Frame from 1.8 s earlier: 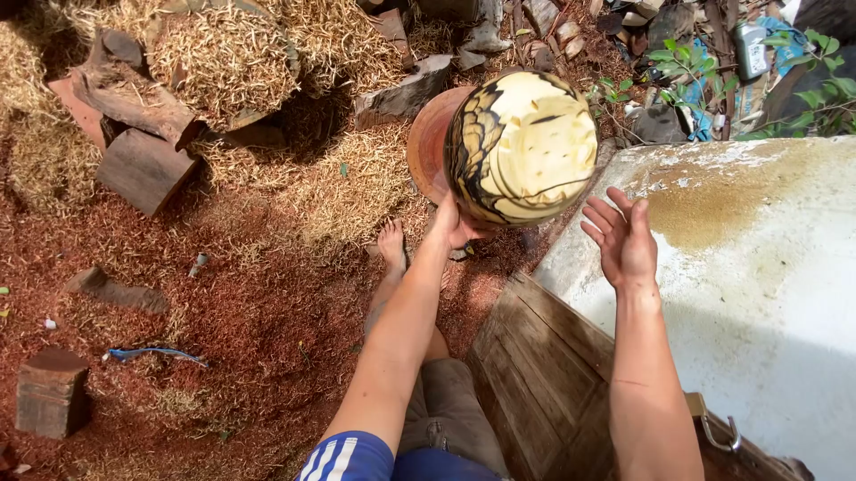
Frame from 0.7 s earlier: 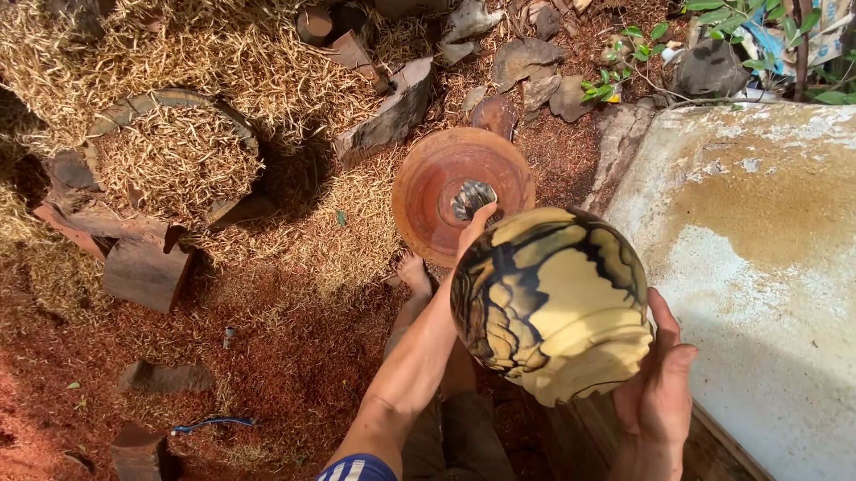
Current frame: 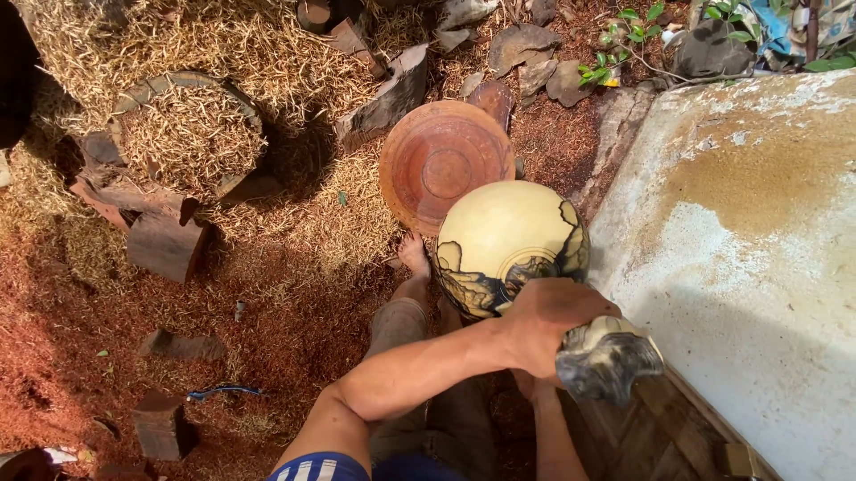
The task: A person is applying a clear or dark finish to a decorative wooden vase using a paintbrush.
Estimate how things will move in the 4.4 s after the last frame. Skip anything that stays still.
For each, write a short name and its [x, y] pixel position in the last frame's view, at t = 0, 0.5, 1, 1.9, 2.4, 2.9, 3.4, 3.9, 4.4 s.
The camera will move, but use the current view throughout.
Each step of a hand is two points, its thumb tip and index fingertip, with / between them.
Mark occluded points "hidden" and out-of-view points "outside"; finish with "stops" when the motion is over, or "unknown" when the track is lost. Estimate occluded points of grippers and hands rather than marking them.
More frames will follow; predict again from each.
black and cream wooden vase: [524, 267] [486, 208] [482, 195] [460, 195] stops
white cup of finish: [473, 251] [473, 251] [473, 251] [473, 251] [468, 258] [474, 278] [439, 343] outside outside
yellow and blue paintbrush: [490, 260] [490, 260] [490, 260] [490, 260] [478, 274] [479, 290] [447, 371] outside outside
left hand: [613, 359]/[611, 330] [555, 273]/[549, 231] [521, 279]/[529, 225] [434, 349]/[422, 321] [453, 275]/[450, 242] [468, 291]/[473, 269] [438, 372]/[429, 339] outside outside
right hand: [531, 354]/[519, 356] [507, 425]/[501, 438] [502, 430]/[492, 443] [486, 311]/[502, 301] [473, 278]/[489, 265] [479, 285]/[486, 276] [451, 364]/[449, 351] outside outside

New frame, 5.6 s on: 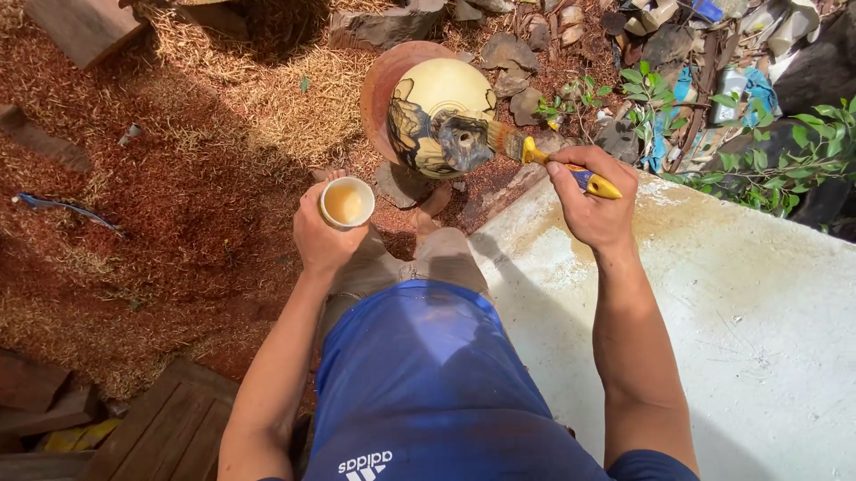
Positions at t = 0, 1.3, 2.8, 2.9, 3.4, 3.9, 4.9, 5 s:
yellow and blue paintbrush: [546, 158] [559, 126] [533, 136] [514, 142] [512, 118] [526, 97] [530, 136] [542, 138]
left hand: [365, 221]/[327, 183] [366, 226]/[324, 193] [366, 231]/[324, 201] stops
right hand: [553, 164]/[554, 158] [578, 122]/[581, 121] [544, 156]/[548, 152] [523, 162]/[526, 156] [523, 122]/[527, 117] [534, 93]/[538, 94] [545, 140]/[546, 135] [561, 141]/[562, 138]

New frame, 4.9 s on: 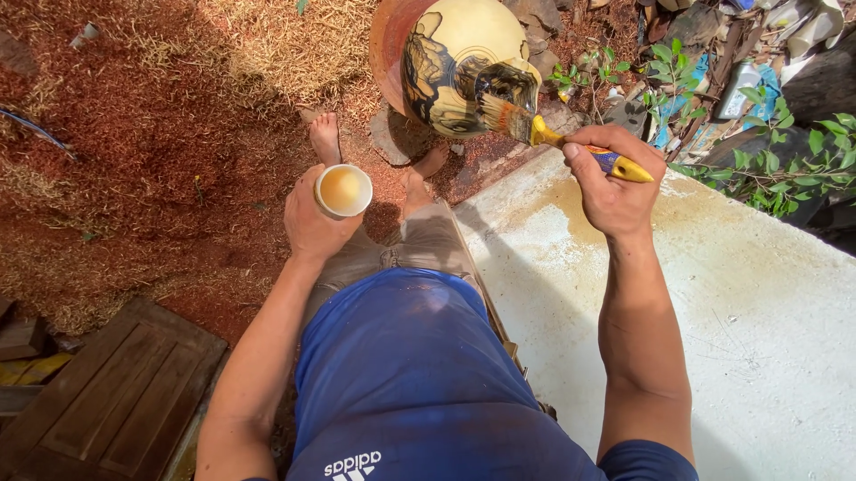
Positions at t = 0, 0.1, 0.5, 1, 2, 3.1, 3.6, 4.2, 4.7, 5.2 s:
white cup of finish: [344, 191] [342, 192] [346, 192] [344, 192] [347, 188] [351, 183] [363, 179] [358, 187] [355, 193] [352, 196]
yellow and blue paintbrush: [556, 139] [569, 143] [563, 142] [559, 142] [551, 155] [562, 114] [559, 106] [578, 87] [564, 65] [576, 63]
left hand: [361, 208]/[320, 166] [361, 208]/[319, 167] [364, 206]/[323, 166] [362, 207]/[322, 166] [358, 210]/[330, 161] [371, 200]/[336, 158] [384, 195]/[349, 153] [377, 201]/[339, 162] [376, 208]/[333, 169] [372, 210]/[331, 170]
right hand: [570, 143]/[573, 138] [588, 147]/[589, 144] [575, 141]/[577, 140] [571, 141]/[573, 138] [556, 172]/[563, 163] [589, 113]/[590, 108] [585, 106]/[585, 102] [600, 75]/[604, 76] [585, 49]/[589, 46] [604, 44]/[607, 49]

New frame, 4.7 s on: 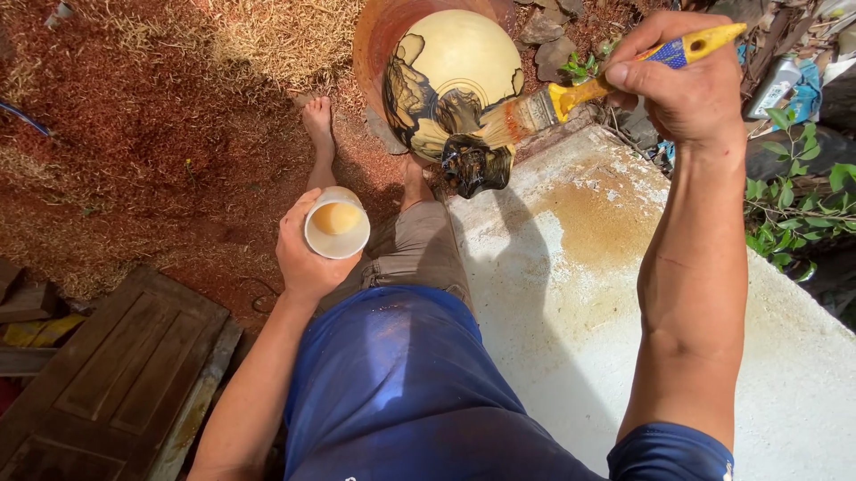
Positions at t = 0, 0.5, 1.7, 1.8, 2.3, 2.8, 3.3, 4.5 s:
black and cream wooden vase: [453, 94] [453, 94] [453, 94] [453, 94] [453, 94] [453, 94] [453, 94] [418, 85]
round reddish wooden turntable: [377, 51] [377, 51] [377, 51] [377, 51] [377, 51] [377, 51] [377, 51] [344, 67]
white cup of finish: [337, 224] [335, 227] [240, 179] [252, 173] [339, 175] [374, 160] [375, 148] [342, 150]
yellow and blue paintbrush: [588, 92] [603, 97] [506, 223] [527, 239] [450, 248] [437, 231] [427, 218] [378, 194]
left hand: [362, 239]/[311, 200] [359, 240]/[309, 201] [267, 193]/[236, 141] [275, 191]/[251, 134] [336, 188]/[345, 151] [363, 163]/[389, 148] [363, 144]/[391, 137] [342, 23]/[359, 31]
right hand: [617, 75]/[623, 71] [641, 77]/[645, 82] [515, 240]/[522, 246] [537, 255]/[541, 260] [440, 280]/[452, 286] unknown

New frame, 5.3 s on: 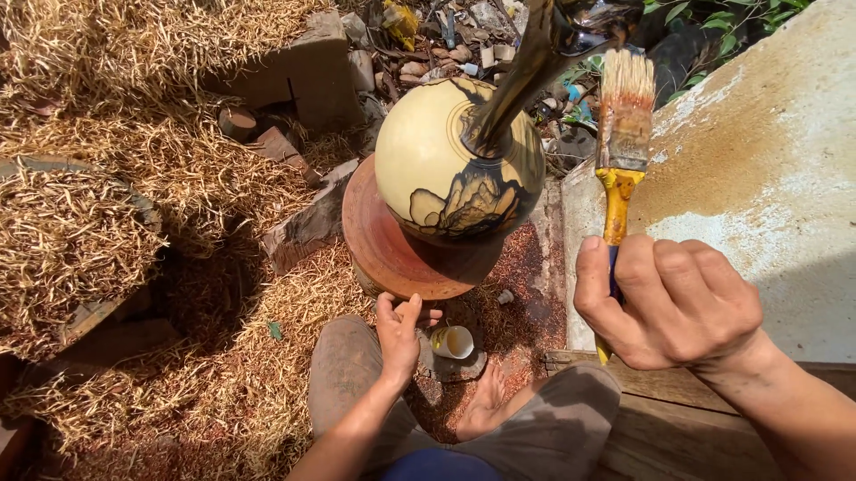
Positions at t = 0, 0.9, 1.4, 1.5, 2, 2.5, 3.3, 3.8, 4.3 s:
black and cream wooden vase: [463, 155] [462, 159] [455, 164] [459, 161] [445, 158] [451, 153] [436, 156] stops
round reddish wooden turntable: [401, 254] [488, 259] [450, 267] [462, 268] [448, 284] [425, 295] [414, 304] [393, 295] [398, 296]
yellow and blue paintbrush: [617, 203] [596, 185] [637, 191] [603, 217] [583, 198] [629, 178] [558, 179] [602, 180] [576, 184]
left hand: [411, 295]/[406, 292] [339, 258]/[334, 240] [324, 239]/[324, 228] [333, 248]/[331, 238] [360, 281]/[345, 268] [388, 279]/[379, 273] [384, 273]/[389, 289] stops
right hand: [607, 244]/[596, 231] [573, 213]/[587, 219] [597, 232]/[613, 240] [592, 237]/[597, 245] [594, 219]/[572, 229] [626, 208]/[612, 214] [546, 220]/[532, 203] [591, 229]/[564, 214] [591, 211]/[571, 214]

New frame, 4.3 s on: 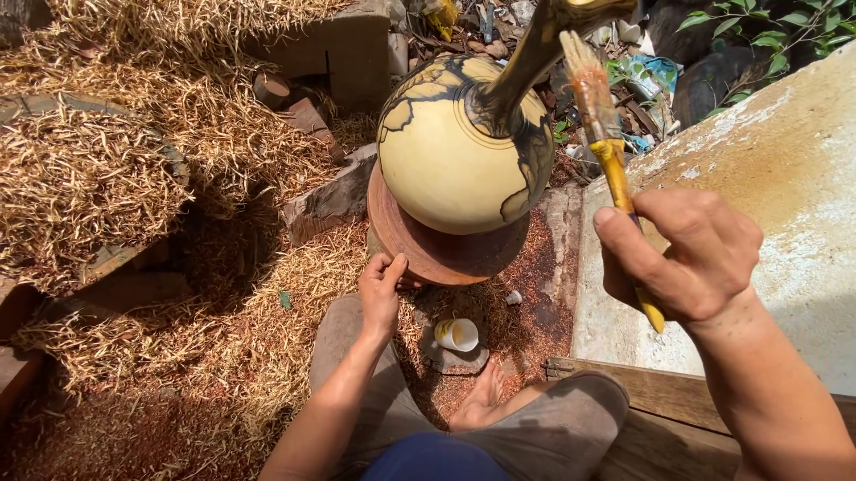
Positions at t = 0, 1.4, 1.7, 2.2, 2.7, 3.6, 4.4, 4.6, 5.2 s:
black and cream wooden vase: [467, 139] [447, 145] [451, 149] [454, 149] [445, 162] [475, 164] [455, 173] [443, 181] [451, 183]
round reddish wooden turntable: [441, 249] [387, 243] [386, 249] [385, 243] [368, 242] [388, 229] [373, 232] [358, 231] [353, 229]
yellow and blue paintbrush: [615, 174] [547, 146] [626, 206] [661, 209] [671, 182] [678, 207] [562, 234] [582, 211] [639, 232]
left hand: [400, 257]/[402, 271] [341, 240]/[347, 236] [331, 231]/[332, 214] [349, 243]/[328, 221] [348, 255]/[320, 224] [358, 223]/[339, 199] [357, 235]/[337, 204] [340, 225]/[333, 191] [353, 243]/[335, 218]
right hand: [626, 204]/[608, 202] [540, 195]/[543, 193] [581, 241]/[605, 237] [620, 240]/[641, 244] [655, 223]/[673, 233] [686, 244]/[744, 233] [567, 265]/[575, 274] [571, 243]/[576, 255] [614, 267]/[639, 275]

